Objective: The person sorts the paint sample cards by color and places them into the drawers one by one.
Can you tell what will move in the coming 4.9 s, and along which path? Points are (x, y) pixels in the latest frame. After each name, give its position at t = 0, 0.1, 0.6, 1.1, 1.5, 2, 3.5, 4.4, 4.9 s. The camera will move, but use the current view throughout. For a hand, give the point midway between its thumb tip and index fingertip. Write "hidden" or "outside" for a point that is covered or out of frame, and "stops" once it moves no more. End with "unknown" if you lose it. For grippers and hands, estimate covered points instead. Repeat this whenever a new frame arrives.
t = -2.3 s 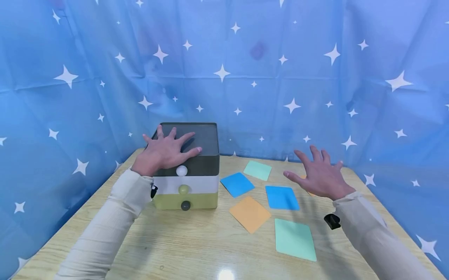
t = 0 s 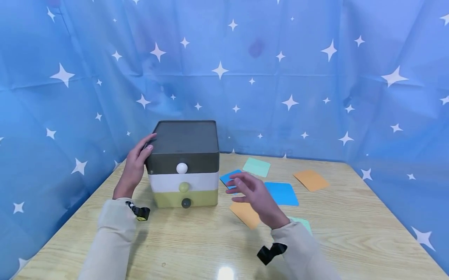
dark gray drawer with white knob: (183, 163) (183, 163) (183, 163) (183, 162) (182, 165) (180, 178) (178, 191) stops
right hand: (235, 179) (228, 181) (190, 174) (181, 171) (182, 174) (179, 187) (218, 250) (250, 213) (250, 215)

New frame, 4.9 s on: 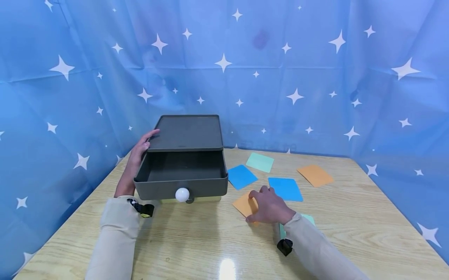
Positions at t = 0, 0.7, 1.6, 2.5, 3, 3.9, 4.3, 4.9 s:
orange paint sample card: (251, 205) (253, 196) (257, 170) (251, 157) (230, 158) (198, 162) (192, 166) (187, 166)
right hand: (254, 211) (257, 201) (261, 174) (253, 162) (235, 161) (206, 169) (200, 171) (193, 169)

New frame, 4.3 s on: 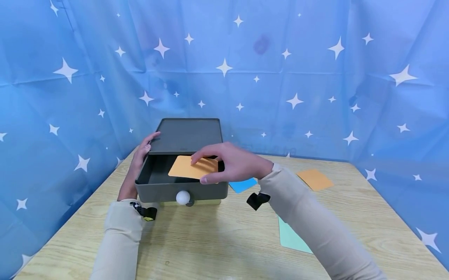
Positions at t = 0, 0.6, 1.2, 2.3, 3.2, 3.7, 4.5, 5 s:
right hand: (201, 173) (194, 171) (196, 171) (215, 161) (277, 157) (291, 169) (318, 180) (320, 182)

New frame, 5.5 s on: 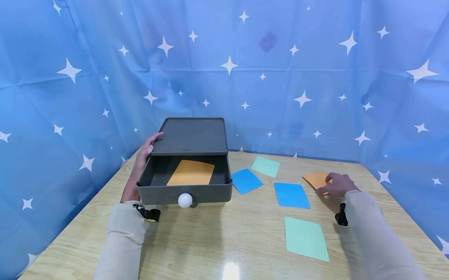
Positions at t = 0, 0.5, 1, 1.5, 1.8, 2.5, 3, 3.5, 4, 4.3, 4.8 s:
orange paint sample card: (319, 182) (315, 184) (307, 178) (295, 174) (288, 169) (269, 161) (261, 160) (246, 163) (225, 167) (214, 169) (203, 170)
right hand: (328, 188) (326, 189) (316, 183) (303, 179) (298, 176) (284, 170) (277, 169) (264, 171) (243, 175) (232, 176) (220, 178)

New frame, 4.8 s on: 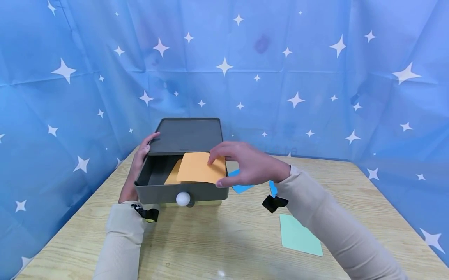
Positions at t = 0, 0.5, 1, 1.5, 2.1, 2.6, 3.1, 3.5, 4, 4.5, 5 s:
dark gray drawer with white knob: (182, 193) (182, 193) (182, 193) (182, 193) (182, 193) (182, 193) (182, 193) (182, 193) (182, 191) (185, 178) (186, 164)
orange paint sample card: (201, 168) (193, 170) (192, 170) (195, 171) (195, 171) (195, 171) (195, 171) (195, 171) (195, 171) (195, 171) hidden
right hand: (218, 176) (209, 178) (207, 176) (213, 169) (229, 169) (232, 184) (213, 210) (191, 208) (185, 200) (188, 186) (190, 172)

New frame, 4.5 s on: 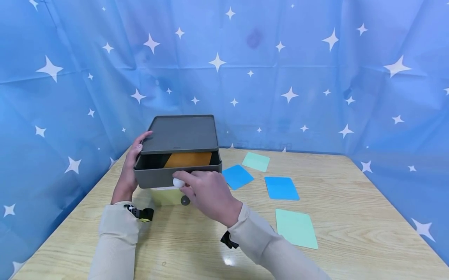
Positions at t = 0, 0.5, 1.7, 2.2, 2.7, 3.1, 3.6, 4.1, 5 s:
dark gray drawer with white knob: (178, 177) (179, 163) stops
white drawer with green knob: (180, 187) (180, 187) (182, 178) (181, 186) (180, 203) (180, 213) stops
right hand: (182, 185) (184, 171) (184, 189) (185, 195) (185, 212) (187, 222) (193, 230) (237, 171) (239, 181)

